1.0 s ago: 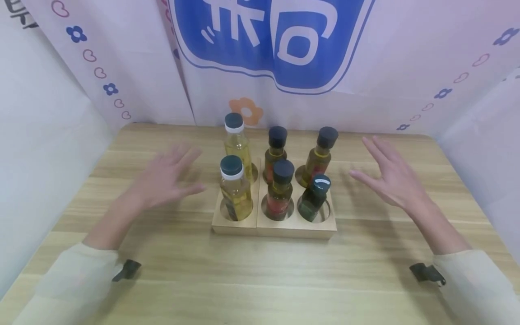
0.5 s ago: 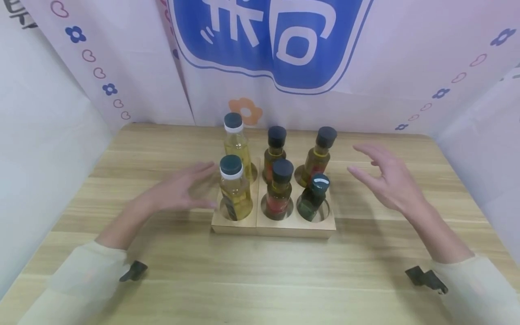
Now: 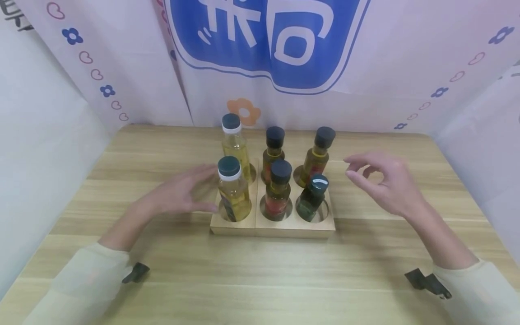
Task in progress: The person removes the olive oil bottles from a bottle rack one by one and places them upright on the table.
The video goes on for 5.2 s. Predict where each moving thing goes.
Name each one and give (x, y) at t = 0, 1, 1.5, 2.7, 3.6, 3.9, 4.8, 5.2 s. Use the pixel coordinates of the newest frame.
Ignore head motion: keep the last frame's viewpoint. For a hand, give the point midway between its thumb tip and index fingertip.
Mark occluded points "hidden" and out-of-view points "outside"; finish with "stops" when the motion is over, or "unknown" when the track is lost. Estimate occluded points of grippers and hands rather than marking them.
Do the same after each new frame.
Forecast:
dark green olive oil bottle: (311, 199) (312, 198) (311, 198) (315, 195) (341, 179) (356, 173) (368, 157) (373, 155)
right hand: (338, 168) (309, 189) (309, 188) (315, 184) (348, 162) (362, 154) (371, 140) (377, 136)

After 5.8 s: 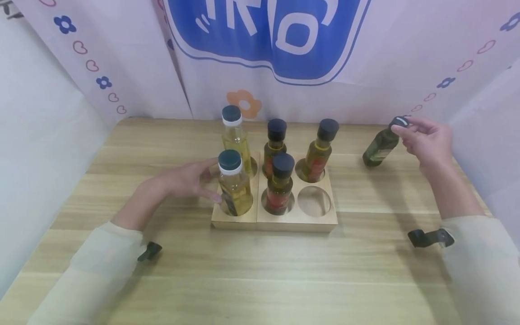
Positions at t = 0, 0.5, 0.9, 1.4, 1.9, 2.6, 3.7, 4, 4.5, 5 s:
dark green olive oil bottle: (383, 143) (385, 139) (387, 137) (390, 138) stops
right hand: (388, 123) (390, 119) (392, 118) (392, 118) (395, 119) (383, 112) (325, 131) (320, 133) stops

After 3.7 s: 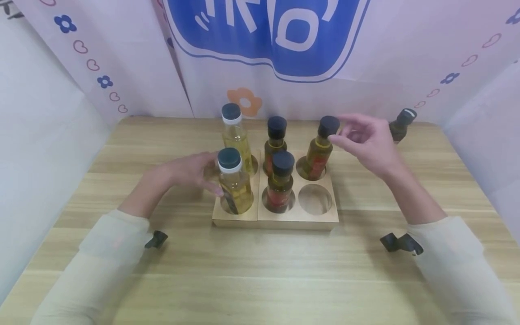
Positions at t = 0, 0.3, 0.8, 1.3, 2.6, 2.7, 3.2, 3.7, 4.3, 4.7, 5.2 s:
red-label oil bottle with black cap: (320, 148) (320, 148) (320, 148) (320, 148) (320, 148) (321, 148) (323, 146) (326, 141) (330, 134) (334, 129) (340, 123)
right hand: (326, 128) (321, 130) (320, 130) (319, 131) (319, 129) (320, 129) (322, 125) (327, 116) (333, 105) (337, 98) (346, 91)

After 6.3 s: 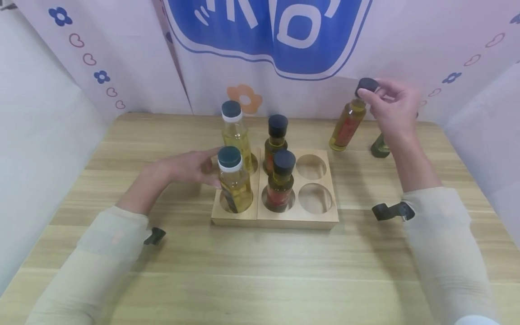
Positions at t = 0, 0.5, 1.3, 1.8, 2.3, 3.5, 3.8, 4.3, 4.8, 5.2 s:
right hand: (355, 87) (348, 92) (353, 92) (357, 93) (360, 94) (372, 83) (364, 86) (343, 95) (324, 102) (306, 114)

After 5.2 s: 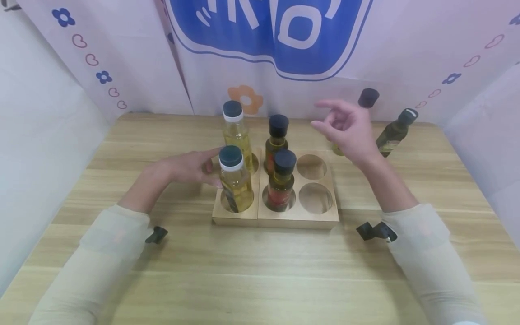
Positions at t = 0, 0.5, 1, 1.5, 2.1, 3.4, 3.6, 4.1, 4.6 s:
red-label oil bottle with black cap: (276, 144) (276, 144) (276, 144) (276, 145) (276, 144) (277, 145) (279, 142) (285, 136) (292, 126)
right hand: (307, 114) (295, 120) (279, 125) (273, 130) (272, 130) (270, 128) (272, 125) (281, 115) (290, 101)

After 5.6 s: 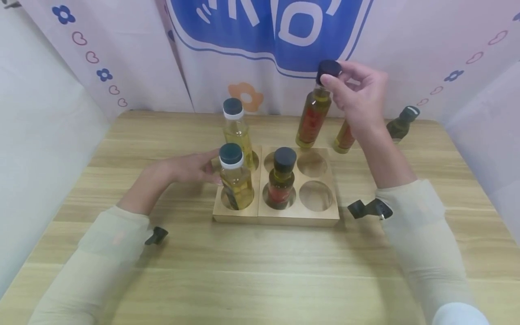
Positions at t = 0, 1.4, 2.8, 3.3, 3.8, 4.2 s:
right hand: (316, 73) (311, 88) (315, 92) (318, 93) (310, 103) (304, 120)

